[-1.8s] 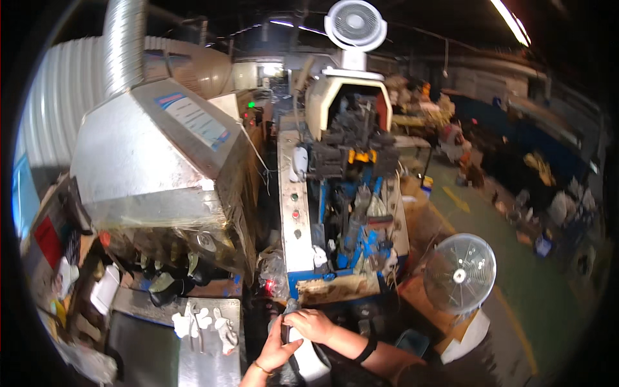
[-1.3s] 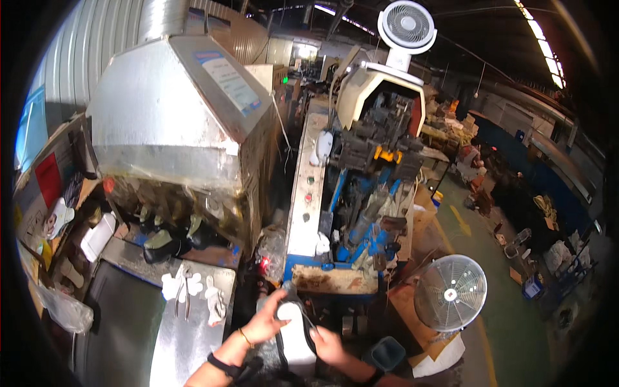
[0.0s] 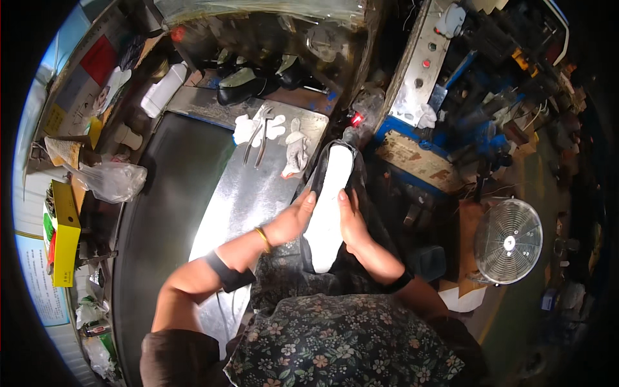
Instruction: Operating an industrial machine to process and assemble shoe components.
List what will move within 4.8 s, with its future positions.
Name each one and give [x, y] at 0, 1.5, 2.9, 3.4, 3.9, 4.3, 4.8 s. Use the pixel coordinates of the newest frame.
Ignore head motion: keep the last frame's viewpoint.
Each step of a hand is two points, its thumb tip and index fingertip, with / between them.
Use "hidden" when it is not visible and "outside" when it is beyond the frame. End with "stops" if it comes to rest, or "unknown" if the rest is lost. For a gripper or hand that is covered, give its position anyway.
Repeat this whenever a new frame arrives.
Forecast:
black shoe with white insole: [330, 206] [553, 107] [550, 102] [550, 87] [550, 78] [536, 72] [526, 68]
left hand: [313, 196]/[310, 187] [342, 227]/[347, 216] [354, 228]/[356, 216] [524, 384]/[541, 351] unknown
right hand: [340, 191]/[346, 179] [527, 113]/[536, 97] [510, 99]/[524, 84] unknown

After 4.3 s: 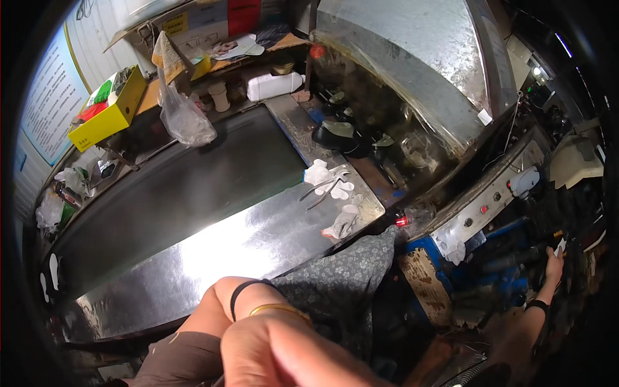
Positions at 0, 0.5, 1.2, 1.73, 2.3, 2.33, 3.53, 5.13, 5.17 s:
black shoe with white insole: [559, 250] [554, 242] [561, 249] [548, 261] [488, 279] [476, 283] [381, 175] stops
black shoe with white insole: hidden hidden hidden hidden hidden hidden [99, 236] [131, 287] [134, 284]
left hand: outside outside [287, 208]/[393, 211] [368, 208]/[388, 205] [400, 254]/[410, 251] [407, 253]/[415, 251] outside [122, 254]/[113, 260] [126, 257]/[120, 263]
right hand: [549, 248]/[561, 245] [555, 242]/[562, 240] [559, 244]/[564, 242] [540, 262]/[555, 255] [447, 312]/[494, 300] [424, 318]/[478, 307] [322, 250]/[323, 242] [325, 259]/[325, 256] [323, 259]/[323, 256]

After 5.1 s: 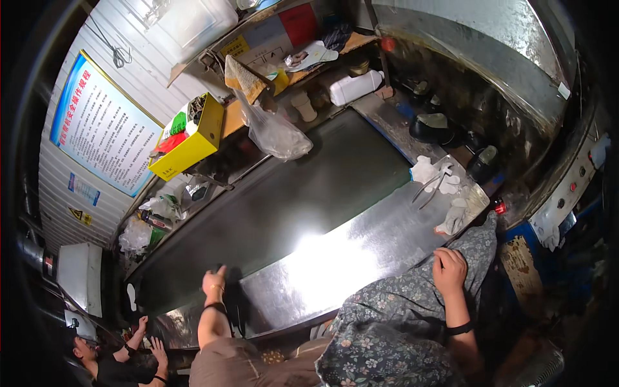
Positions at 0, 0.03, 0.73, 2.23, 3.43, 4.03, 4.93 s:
black shoe with white insole: [230, 295] [235, 292] [365, 254] [452, 292] [452, 274] [503, 274] hidden
left hand: [223, 266]/[213, 272] [228, 269]/[220, 274] [359, 288]/[341, 261] [468, 269]/[473, 251] [456, 265]/[448, 247] [465, 292]/[475, 271] [436, 306]/[442, 300]
right hand: [440, 256]/[440, 252] [438, 256]/[438, 252] [447, 245]/[455, 220] [474, 285]/[456, 286] [464, 277]/[477, 269] [511, 306]/[517, 279] unknown

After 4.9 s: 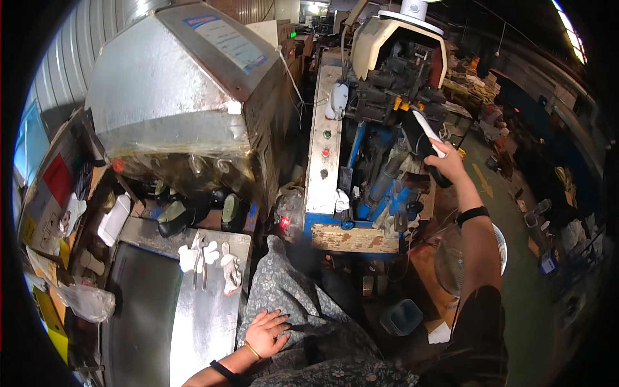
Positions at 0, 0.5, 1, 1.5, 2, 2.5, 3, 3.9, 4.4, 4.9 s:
black shoe with white insole: [426, 143] [416, 144] [415, 145] [416, 140] [412, 129] hidden hidden hidden [415, 118] [417, 130]
right hand: [429, 160]/[431, 140] [406, 171]/[415, 148] [403, 171]/[414, 148] [404, 166]/[415, 145] [402, 144]/[411, 127] [405, 135]/[413, 116] [407, 134]/[413, 121] [409, 122]/[415, 117] [406, 126]/[418, 109] [409, 152]/[423, 131]

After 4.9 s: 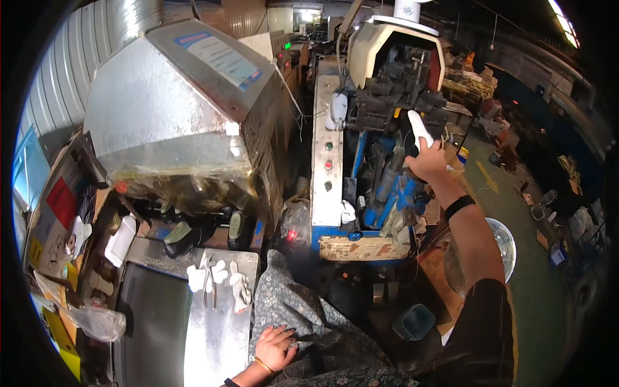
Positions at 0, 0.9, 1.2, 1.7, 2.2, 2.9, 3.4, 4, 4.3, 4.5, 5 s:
black shoe with white insole: [418, 135] [286, 354] [222, 295] [210, 232] stops
black shoe with white insole: hidden outside outside outside hidden [224, 353] [310, 343] [297, 338] [294, 338] [293, 335] [281, 335]
left hand: [296, 347]/[294, 341] [263, 358]/[275, 343] [214, 301]/[214, 289] [218, 272]/[206, 256] outside [254, 386]/[230, 348] [282, 320]/[267, 293] [284, 307]/[276, 294] [280, 305]/[273, 290] [256, 296]/[268, 288] [269, 325]/[261, 315]
right hand: [411, 159]/[424, 136] [322, 334]/[306, 348] [308, 337]/[303, 325] [313, 336]/[305, 328] [308, 338]/[301, 333] [259, 273]/[256, 258] [279, 314]/[280, 296] [300, 315]/[296, 317] [295, 324]/[296, 309] [293, 320]/[296, 305] [284, 318]/[294, 303]

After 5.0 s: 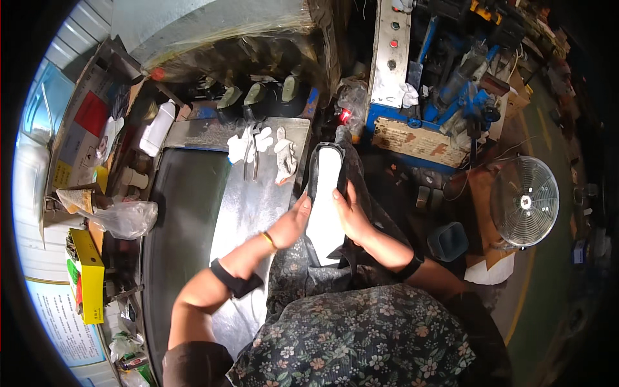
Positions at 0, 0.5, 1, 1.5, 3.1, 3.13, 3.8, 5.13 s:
black shoe with white insole: [327, 203] [307, 194] [495, 75] [333, 171] [406, 132] [423, 112] [493, 48] hidden
left hand: [310, 199]/[303, 188] [291, 167]/[314, 165] [340, 233]/[342, 224] [300, 139]/[329, 140] [330, 219]/[330, 199] [332, 229]/[328, 206] [335, 235]/[337, 228] [183, 330]/[179, 336]
right hand: [329, 191]/[342, 177] [324, 194]/[330, 162] [486, 111]/[505, 72] [357, 213]/[367, 161] [434, 175]/[434, 135] [451, 159]/[451, 120] [483, 55]/[491, 43] [463, 55]/[457, 44]

